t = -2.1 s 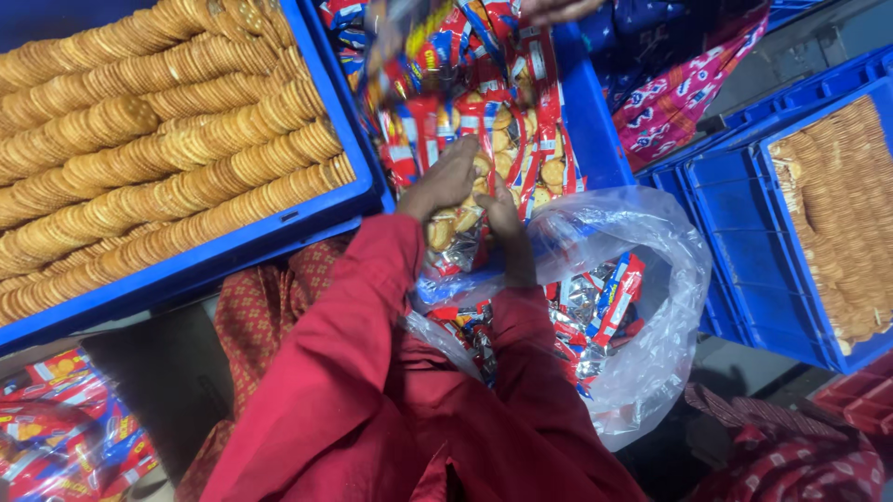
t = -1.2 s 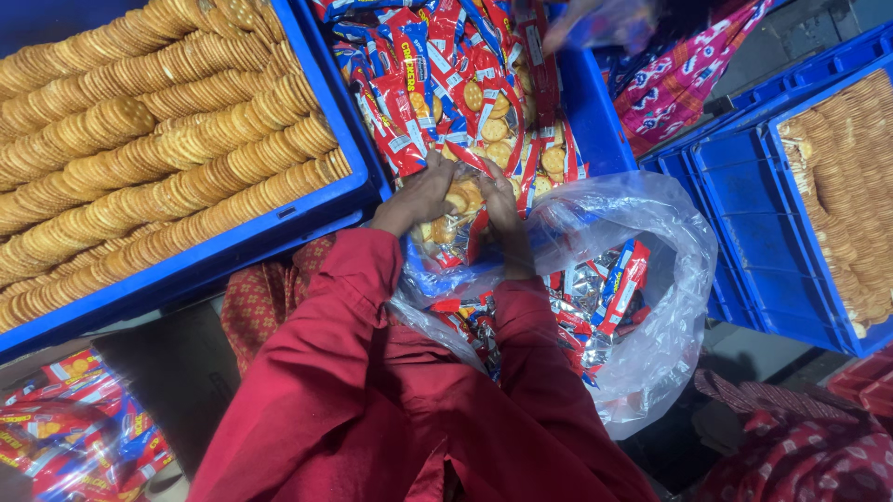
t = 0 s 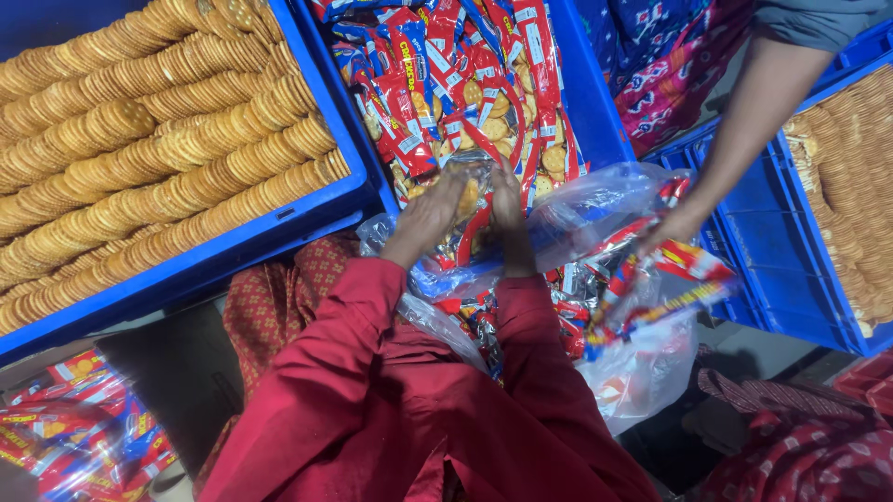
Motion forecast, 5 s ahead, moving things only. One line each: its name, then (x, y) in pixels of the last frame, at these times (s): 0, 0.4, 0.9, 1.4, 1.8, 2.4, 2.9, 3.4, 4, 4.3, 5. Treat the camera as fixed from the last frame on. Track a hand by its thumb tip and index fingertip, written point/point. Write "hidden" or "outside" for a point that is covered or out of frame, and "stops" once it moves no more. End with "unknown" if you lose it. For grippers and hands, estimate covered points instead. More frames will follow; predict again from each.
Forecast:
red and blue foil cracker wrapper: (470, 209) (471, 175) (471, 175) (471, 175) (471, 175) (471, 175) (444, 209) (437, 219) (468, 211) (475, 219) (462, 197)
stack of round crackers: (465, 195) (465, 202) (469, 205) (470, 233) (471, 223) (468, 216) hidden hidden hidden hidden hidden
left hand: (456, 206)/(463, 169) (450, 212)/(473, 186) (477, 230)/(458, 185) (463, 258)/(461, 204) (461, 248)/(459, 199) (467, 235)/(464, 198) (421, 193)/(417, 180) (425, 190)/(420, 179) (429, 188)/(425, 186) (430, 186)/(428, 187) (427, 150)/(425, 148)
right hand: (493, 165)/(491, 149) (495, 164)/(491, 151) (539, 192)/(528, 169) (502, 199)/(472, 194) (508, 186)/(482, 195) (493, 192)/(476, 197) (471, 155)/(490, 153) (452, 176)/(460, 169) (511, 190)/(512, 182) (533, 187)/(526, 174) (513, 190)/(501, 166)

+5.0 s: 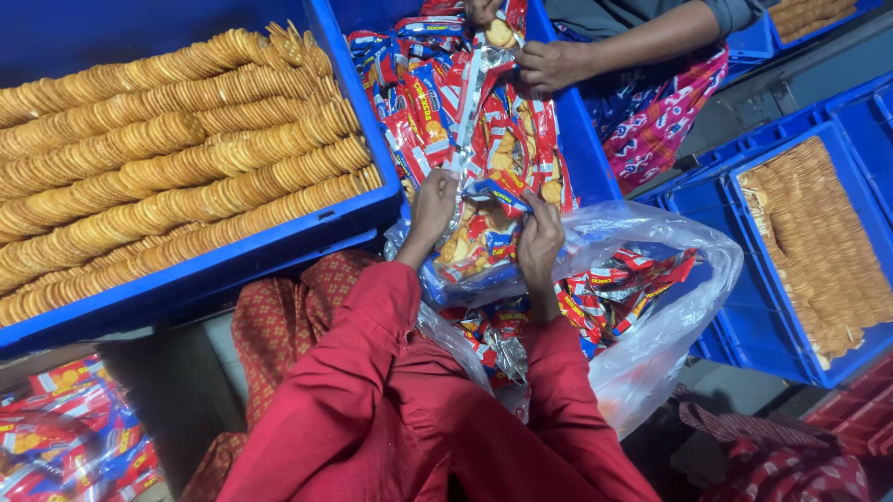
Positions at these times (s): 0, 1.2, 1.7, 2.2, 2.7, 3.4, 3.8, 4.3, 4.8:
red and blue foil cracker wrapper: (488, 216) (515, 210) (530, 180) (550, 218) (519, 260) (579, 272) (595, 269) stops
red and blue foil cracker wrapper: hidden hidden hidden hidden (536, 172) (536, 172) (536, 172) (536, 172) (505, 156)
left hand: (453, 177)/(449, 177) (506, 135)/(497, 138) (519, 121)/(514, 121) (530, 196)/(526, 191) (508, 276)/(504, 275) (473, 171)/(481, 152) (476, 175)/(480, 156) (477, 231)/(473, 205) (469, 237)/(469, 229)
right hand: (532, 214)/(522, 192) (520, 245)/(541, 215) (529, 244)/(539, 222) (527, 241)/(586, 222) (565, 358)/(563, 350) (569, 334)/(586, 326) (591, 339)/(642, 339) (490, 230)/(492, 209) (512, 148)/(517, 136)

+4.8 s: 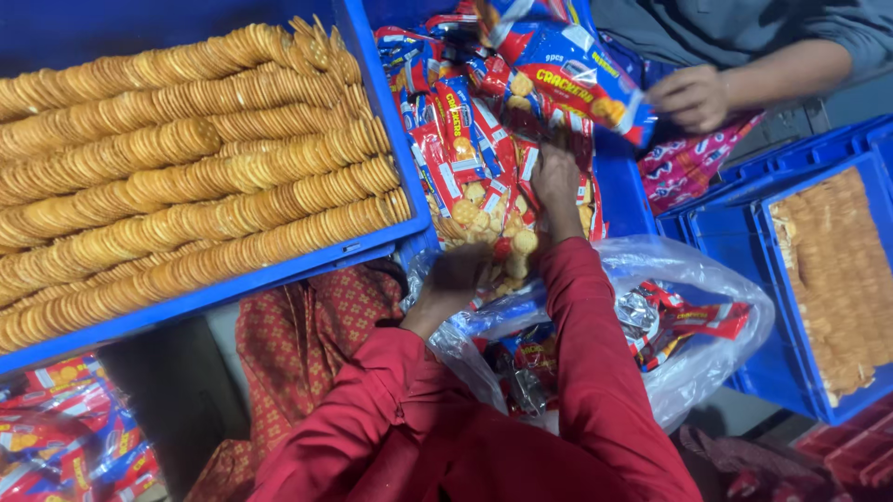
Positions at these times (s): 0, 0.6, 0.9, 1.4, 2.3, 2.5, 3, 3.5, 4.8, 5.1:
red and blue foil cracker wrapper: (530, 174) (526, 171) (528, 175) (545, 207) (531, 172) (529, 165) (562, 176) (634, 232) (626, 397) (638, 394)
left hand: (487, 265)/(487, 256) (486, 263)/(485, 255) (483, 265)/(481, 247) (501, 266)/(487, 224) (495, 282)/(495, 257) (496, 284)/(494, 258) (494, 284)/(494, 259) (492, 282)/(492, 256) (216, 123)/(185, 91) (231, 140)/(188, 101)
right hand: (537, 162)/(543, 149) (512, 168)/(528, 151) (550, 163)/(553, 157) (519, 244)/(500, 235) (538, 195)/(544, 193) (546, 191)/(551, 185) (569, 183)/(578, 182) (625, 254)/(635, 261) (579, 399)/(582, 404) (601, 395)/(582, 402)

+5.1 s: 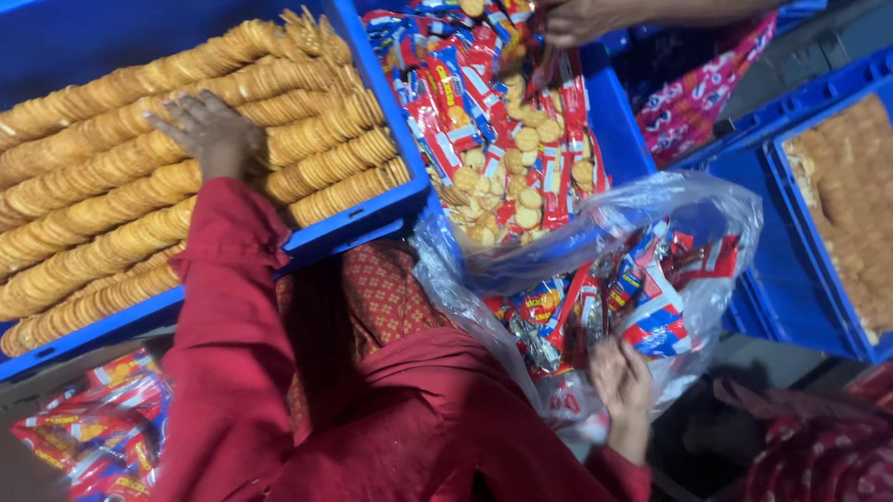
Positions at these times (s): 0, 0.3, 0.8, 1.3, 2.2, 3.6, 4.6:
red and blue foil cracker wrapper: (555, 181) (555, 181) (555, 181) (547, 220) (539, 211) (537, 213) (537, 227)
stack of round crackers: hidden hidden hidden hidden (520, 219) (511, 225) (496, 224)
left hand: (243, 122)/(200, 88) (287, 133)/(234, 90) (408, 271)/(420, 259) (532, 233)/(539, 213) (528, 233)/(523, 206) (509, 220)/(506, 216) (499, 221)/(488, 216)
right hand: (616, 337)/(597, 345) (581, 205)/(578, 208) (554, 180)/(560, 184) (563, 197)/(556, 206) (546, 196)/(542, 195) (547, 228)/(553, 238) (533, 177)/(547, 163)

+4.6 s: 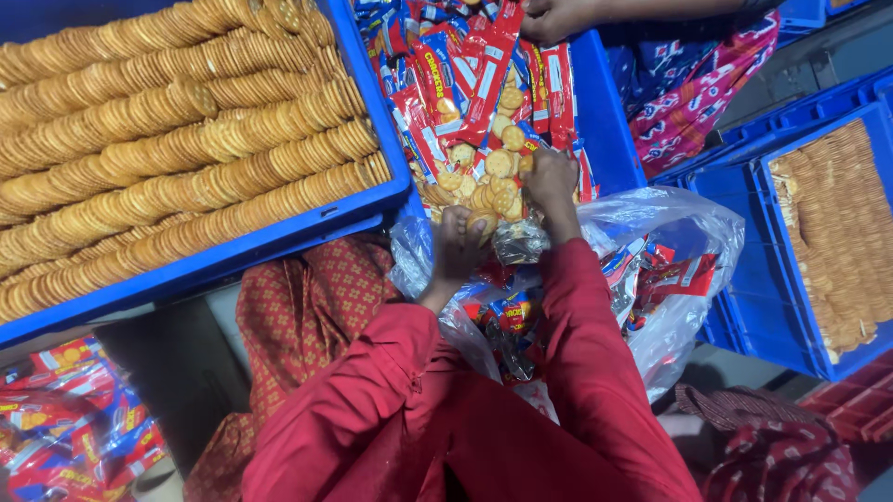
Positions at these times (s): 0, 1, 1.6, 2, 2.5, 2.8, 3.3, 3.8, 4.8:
red and blue foil cracker wrapper: (522, 230) (537, 193) (526, 216) (528, 220) (543, 209) (543, 209) (543, 209) (543, 209) (536, 221)
stack of round crackers: (479, 226) (486, 204) (477, 209) (480, 212) (489, 225) (490, 243) (496, 265) (499, 266) (189, 105)
left hand: (481, 224)/(470, 217) (478, 216)/(466, 207) (479, 222)/(469, 197) (483, 225)/(471, 200) (488, 239)/(478, 213) (487, 262)/(483, 237) (489, 286)/(489, 260) (495, 299)/(497, 258) (239, 83)/(166, 56)
right hand: (520, 178)/(536, 164) (501, 204)/(498, 192) (546, 167)/(556, 161) (539, 169)/(558, 144) (529, 212)/(529, 197) (500, 241)/(501, 219) (534, 248)/(497, 241) (517, 236)/(491, 239) (478, 251)/(482, 245)

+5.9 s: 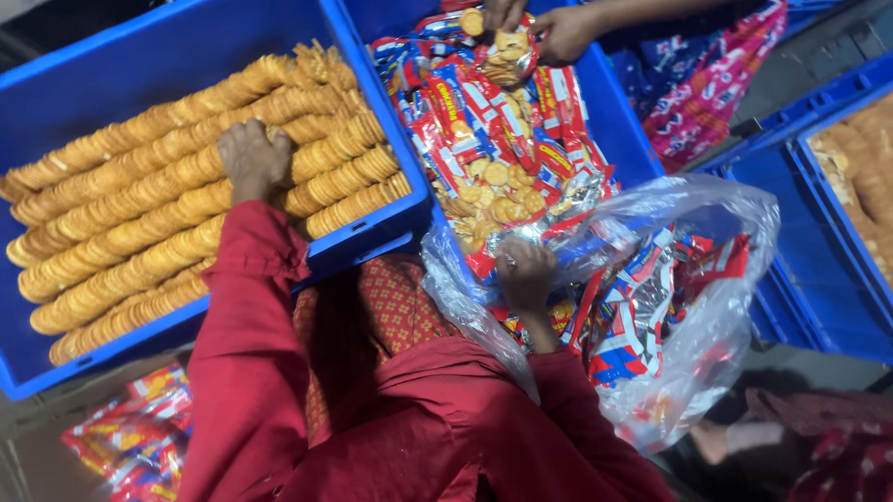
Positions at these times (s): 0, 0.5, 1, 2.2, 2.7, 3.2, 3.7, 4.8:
red and blue foil cracker wrapper: (555, 216) (514, 231) (578, 153) (639, 280) stops
red and blue foil cracker wrapper: hidden hidden hidden (523, 128) (502, 199) (513, 217) (499, 240) (517, 214)
left hand: (282, 132)/(257, 127) (367, 236)/(357, 205) (398, 272)/(403, 255) (508, 286)/(495, 255) (506, 277)/(500, 269) (496, 203)/(500, 181) (493, 218)/(493, 199) (503, 246)/(502, 217)
right hand: (505, 250)/(507, 243) (539, 189)/(540, 187) (591, 149)/(592, 153) (522, 130)/(533, 136) (503, 255)/(515, 252) (500, 257)/(505, 258) (513, 237)/(515, 237) (537, 210)/(531, 208)

